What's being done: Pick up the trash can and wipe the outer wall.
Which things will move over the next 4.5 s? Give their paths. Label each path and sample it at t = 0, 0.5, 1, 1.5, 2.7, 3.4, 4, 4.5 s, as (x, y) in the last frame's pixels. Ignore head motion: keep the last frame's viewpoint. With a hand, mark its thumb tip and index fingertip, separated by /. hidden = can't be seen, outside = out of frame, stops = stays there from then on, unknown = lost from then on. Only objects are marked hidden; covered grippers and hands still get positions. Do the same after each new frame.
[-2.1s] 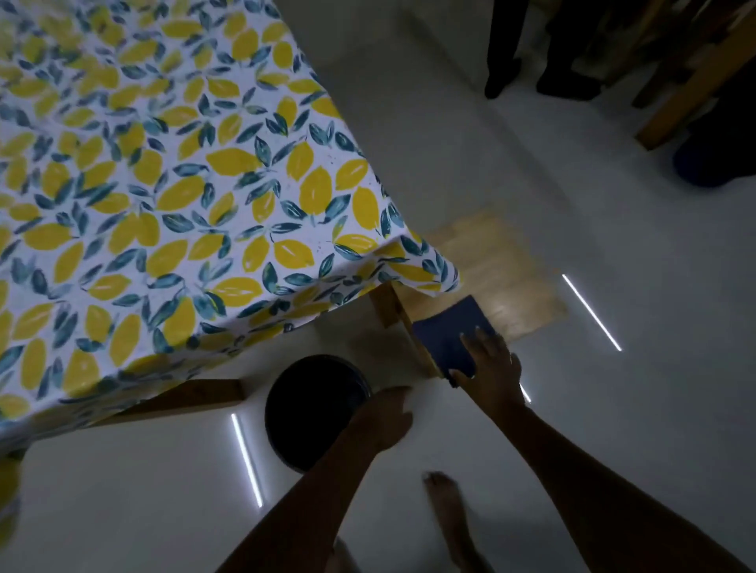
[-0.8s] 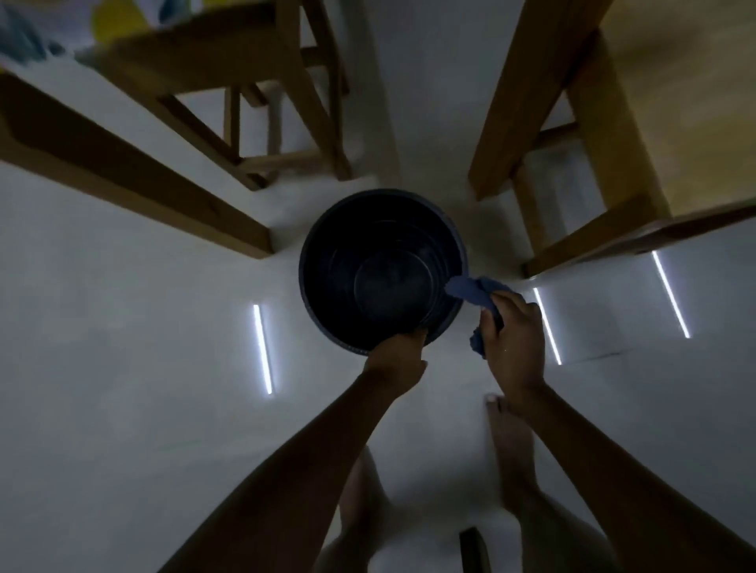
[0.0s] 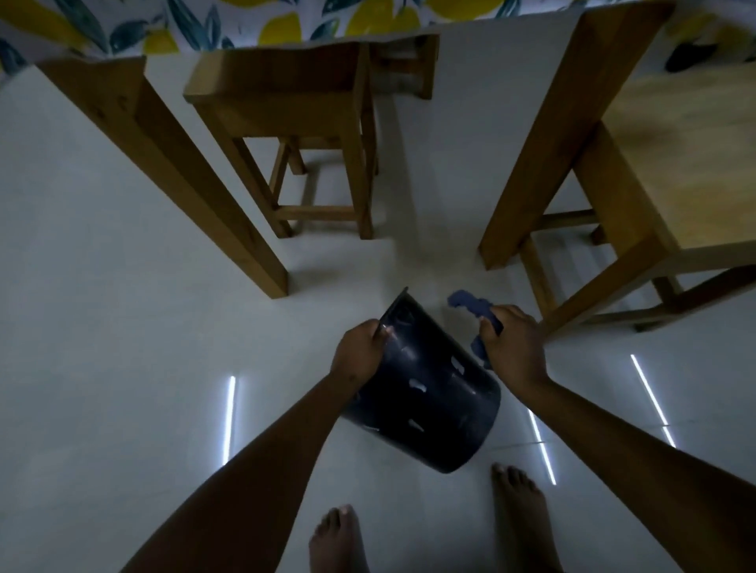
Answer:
blue rag: (480, 317) (416, 343) (440, 345) (441, 360) (436, 347) (451, 352) (443, 361) (440, 349)
black plastic trash can: (423, 384) (410, 376) (412, 374) (411, 371) (425, 362) (423, 371) (424, 372) (429, 369)
left hand: (388, 325)/(384, 342) (386, 309)/(382, 323) (388, 306)/(385, 316) (388, 303)/(386, 315) (409, 303)/(403, 307) (406, 306)/(410, 299) (405, 309)/(406, 309) (413, 312)/(411, 308)
right hand: (486, 321)/(486, 319) (413, 375)/(407, 347) (445, 349)/(439, 326) (439, 364)/(443, 335) (422, 360)/(418, 328) (450, 349)/(453, 323) (419, 391)/(415, 356) (427, 359)/(423, 328)

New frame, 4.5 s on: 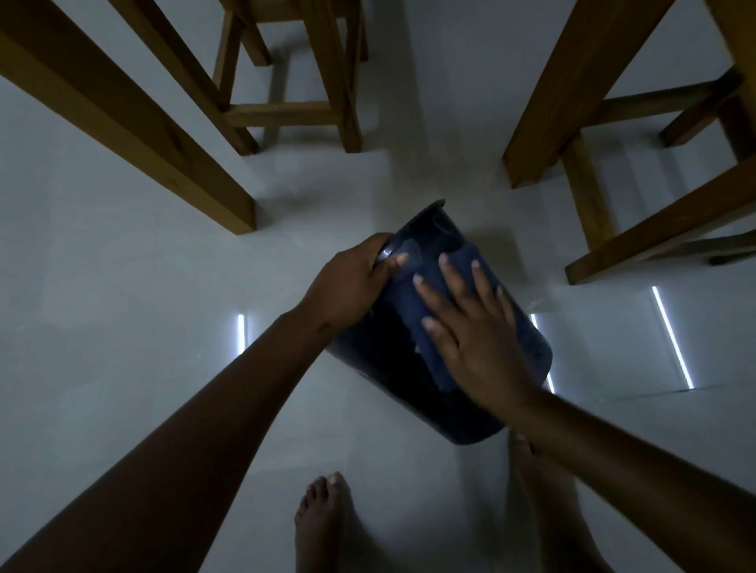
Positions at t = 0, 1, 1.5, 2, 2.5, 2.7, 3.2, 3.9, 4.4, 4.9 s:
blue rag: (446, 302) (480, 283) (476, 285) (476, 309) (456, 325) (472, 287) (482, 299) (463, 312) (477, 303) (483, 289)
black plastic trash can: (430, 328) (438, 321) (438, 323) (435, 329) (433, 334) (440, 323) (431, 335) (424, 329) (438, 329) (445, 318)
left hand: (407, 247)/(405, 241) (408, 245)/(408, 240) (403, 262)/(396, 269) (402, 250)/(410, 225) (412, 250)/(419, 229) (403, 257)/(408, 261) (409, 241)/(412, 247) (398, 257)/(399, 252) (416, 249)/(411, 255) (398, 259)/(394, 272)
right hand: (427, 316)/(421, 271) (487, 277)/(490, 240) (481, 282)/(485, 244) (458, 317)/(466, 271) (437, 352)/(435, 304) (467, 283)/(470, 243) (483, 288)/(484, 254) (446, 326)/(451, 277) (462, 303)/(467, 259) (479, 283)/(487, 243)

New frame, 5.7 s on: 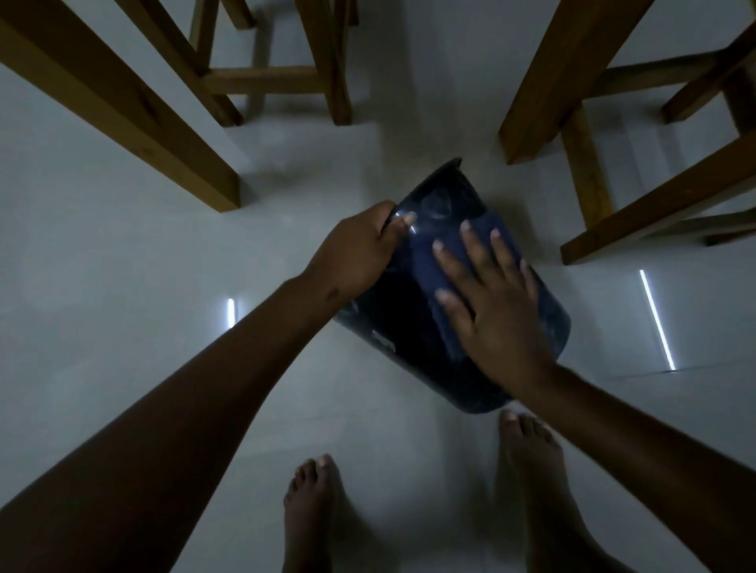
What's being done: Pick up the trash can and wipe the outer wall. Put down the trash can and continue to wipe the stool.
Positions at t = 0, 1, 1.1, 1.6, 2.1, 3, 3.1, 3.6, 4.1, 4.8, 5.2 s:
blue rag: (463, 274) (467, 287) (472, 275) (480, 257) (473, 268) (482, 267) (479, 303) (474, 292) (481, 260) (526, 321) (543, 351)
black plastic trash can: (443, 293) (440, 295) (436, 296) (439, 286) (441, 300) (435, 307) (436, 307) (433, 306) (432, 311) (412, 288) (402, 265)
left hand: (410, 211)/(404, 231) (402, 221)/(405, 200) (402, 222)/(404, 201) (396, 239)/(400, 214) (417, 220)/(419, 190) (410, 217)/(417, 206) (407, 220)/(414, 210) (407, 218)/(414, 206) (397, 228)/(401, 214) (426, 265)/(425, 245) (417, 381)/(426, 374)
right hand: (442, 288)/(441, 239) (443, 320)/(438, 269) (467, 275)/(472, 229) (479, 248)/(486, 206) (477, 268)/(486, 225) (490, 257)/(495, 222) (459, 314)/(468, 266) (451, 310)/(466, 256) (491, 243)/(485, 230) (550, 280)/(514, 279) (567, 316)/(533, 301)

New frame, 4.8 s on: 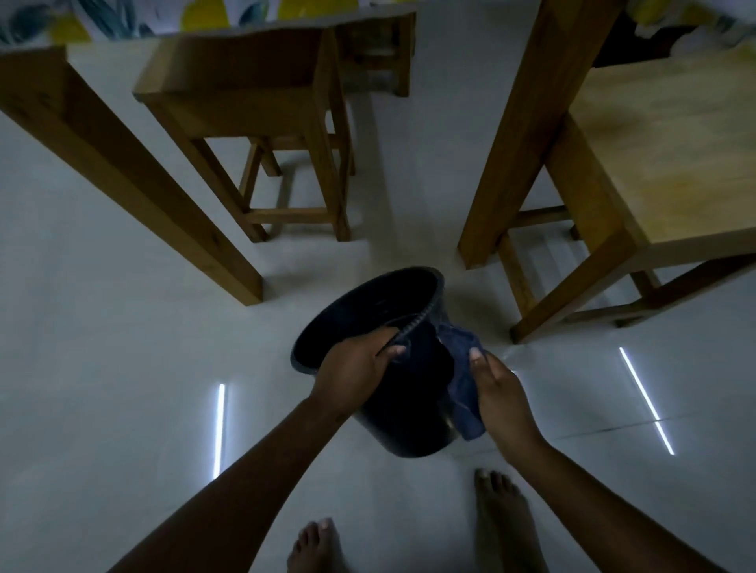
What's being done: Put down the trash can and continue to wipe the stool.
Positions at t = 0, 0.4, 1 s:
blue rag: (462, 378) (471, 396) (539, 394)
black plastic trash can: (392, 359) (386, 345) (389, 357)
left hand: (400, 344)/(399, 332) (398, 424)/(405, 421) (460, 397)/(446, 380)
right hand: (472, 352)/(454, 352) (481, 373)/(464, 365) (547, 357)/(525, 356)

